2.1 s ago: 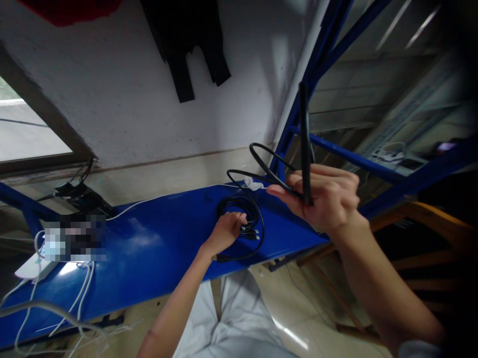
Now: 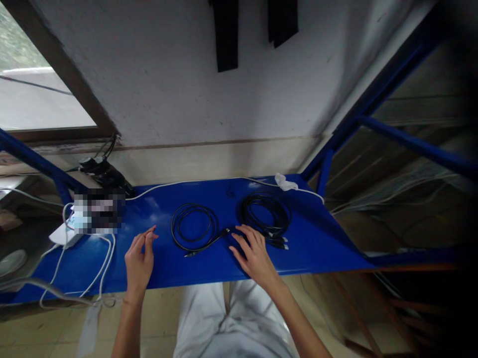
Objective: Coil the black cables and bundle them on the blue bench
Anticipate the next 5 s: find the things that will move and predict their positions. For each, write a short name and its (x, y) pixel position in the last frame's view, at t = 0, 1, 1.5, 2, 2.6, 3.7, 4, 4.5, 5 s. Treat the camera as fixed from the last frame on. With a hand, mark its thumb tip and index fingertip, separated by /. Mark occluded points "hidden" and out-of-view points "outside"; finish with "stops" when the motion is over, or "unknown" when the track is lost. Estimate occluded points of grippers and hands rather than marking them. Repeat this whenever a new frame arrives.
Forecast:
coiled black cable: (195, 228) (195, 228) (195, 228) (195, 226) (194, 227) (205, 227) (207, 226) stops
small black twist tie: hidden (208, 260) (211, 251) (222, 239) (215, 243) (222, 240) stops
left hand: (152, 235)/(159, 233) (211, 264)/(208, 264) (210, 256)/(209, 251) (202, 247)/(202, 245) (205, 244)/(206, 238) (219, 242)/(222, 240) stops
right hand: (233, 247)/(231, 234) (209, 267)/(207, 261) (215, 252)/(215, 253) (225, 243)/(227, 242) (219, 245)/(218, 244) (224, 245)/(223, 242) (224, 245)/(224, 243) (225, 243)/(231, 238) (226, 242)/(230, 235)

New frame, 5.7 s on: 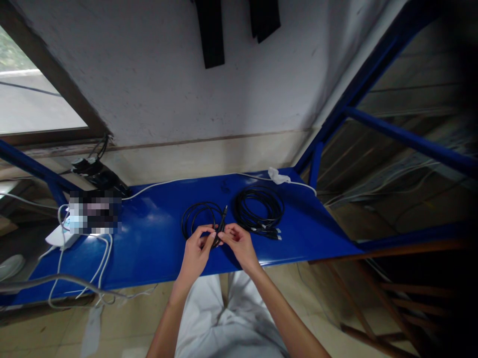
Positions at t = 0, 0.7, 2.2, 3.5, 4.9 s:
left hand: (214, 234)/(213, 232) (217, 233)/(220, 229) (219, 231)/(225, 228) (220, 234)/(225, 235) (211, 239)/(219, 236)
right hand: (219, 233)/(223, 232) (222, 233)/(215, 224) (224, 230)/(220, 235) (223, 230)/(222, 235) (220, 234)/(217, 232)

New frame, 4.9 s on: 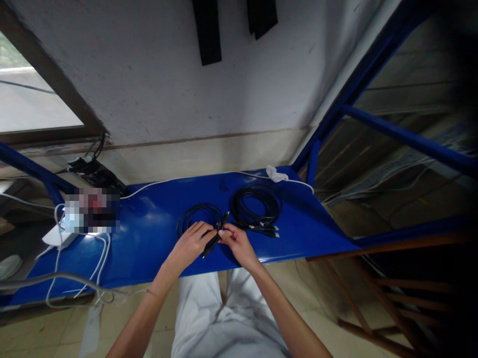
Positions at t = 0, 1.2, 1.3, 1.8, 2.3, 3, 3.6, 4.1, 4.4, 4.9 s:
left hand: (209, 237)/(218, 234) (213, 241)/(220, 231) (212, 244)/(217, 232) (197, 243)/(205, 235) (128, 221)/(116, 210) (135, 219)/(130, 208) (146, 222)/(144, 214) stops
right hand: (218, 231)/(216, 230) (216, 232)/(220, 233) (213, 233)/(217, 235) (231, 234)/(233, 228) (251, 229)/(255, 219) (251, 229)/(254, 218) (251, 227)/(255, 213) stops

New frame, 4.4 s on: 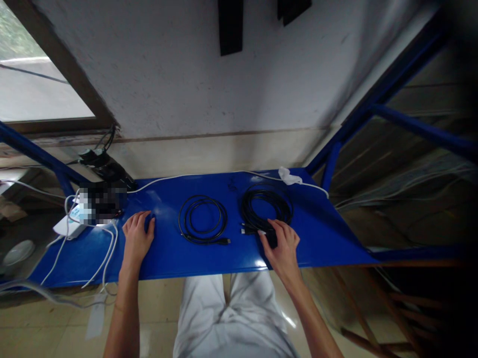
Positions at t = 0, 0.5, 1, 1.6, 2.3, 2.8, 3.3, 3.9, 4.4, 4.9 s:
coiled black cable with silver plugs: (266, 211) (267, 211) (271, 206) (271, 198) (272, 182) (243, 211) (245, 238) (242, 240) (242, 243) (245, 245)
left hand: (153, 219)/(151, 212) (153, 220)/(151, 212) (153, 220)/(152, 212) (153, 220)/(152, 212) (152, 220)/(153, 213) (235, 258)/(237, 237) (246, 258)/(246, 261) (230, 251)/(232, 254) (225, 246)/(229, 247) (252, 272)/(245, 259)
right hand: (262, 231)/(268, 220) (262, 229)/(265, 220) (267, 219)/(268, 212) (267, 206)/(270, 203) (277, 194)/(279, 190) (249, 234)/(249, 225) (242, 258)/(242, 244) (231, 268)/(231, 243) (251, 275)/(255, 267) (250, 245)/(245, 227)

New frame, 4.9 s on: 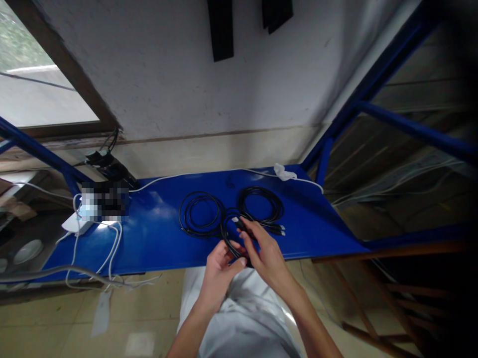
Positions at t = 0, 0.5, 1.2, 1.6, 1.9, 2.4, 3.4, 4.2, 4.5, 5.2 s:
coiled black cable with silver plugs: (240, 235) (238, 235) (238, 229) (220, 209) (209, 198) (208, 193) (204, 211) (201, 207) (201, 206) (202, 210)
small black twist tie: hidden hidden hidden hidden hidden hidden (227, 177) (237, 186) (228, 224) (207, 225)
left hand: (247, 258)/(241, 248) (253, 263)/(241, 242) (225, 244)/(233, 242) (209, 233)/(214, 227) (202, 223)/(174, 200) (210, 212)/(207, 201) (207, 230)/(206, 231) (202, 222)/(203, 222) (203, 220)/(204, 220) (204, 224)/(208, 216)
right hand: (245, 234)/(240, 218) (234, 250)/(224, 242) (237, 260)/(225, 244) (227, 241)/(208, 231) (217, 222)/(198, 216) (213, 209)/(202, 207) (228, 178)/(226, 177) (238, 186)/(239, 186) (233, 224)/(233, 225) (208, 226)/(207, 229)

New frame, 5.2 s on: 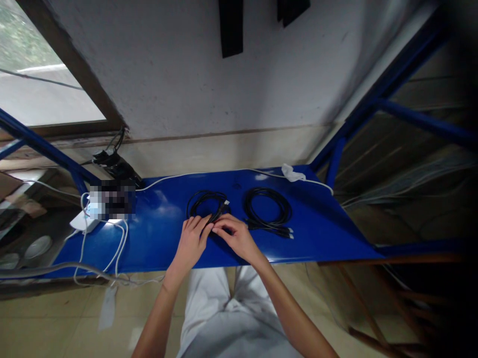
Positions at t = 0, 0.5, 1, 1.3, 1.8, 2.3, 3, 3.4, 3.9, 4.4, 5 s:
left hand: (210, 225)/(214, 217) (212, 225)/(215, 224) (214, 227)/(215, 225) (214, 228)/(218, 225) (216, 227)/(217, 226) (217, 228)/(215, 225) (216, 230)/(217, 231) (217, 230)/(220, 230) (218, 228)/(221, 219) (211, 233)/(223, 223) (213, 237)/(220, 227)
right hand: (214, 228)/(213, 230) (215, 228)/(215, 230) (218, 228)/(215, 228) (220, 226)/(218, 224) (220, 229)/(217, 226) (221, 229)/(216, 229) (222, 228)/(218, 230) (222, 227)/(219, 230) (220, 226)/(222, 225) (219, 227)/(220, 229) (232, 236)/(229, 231)

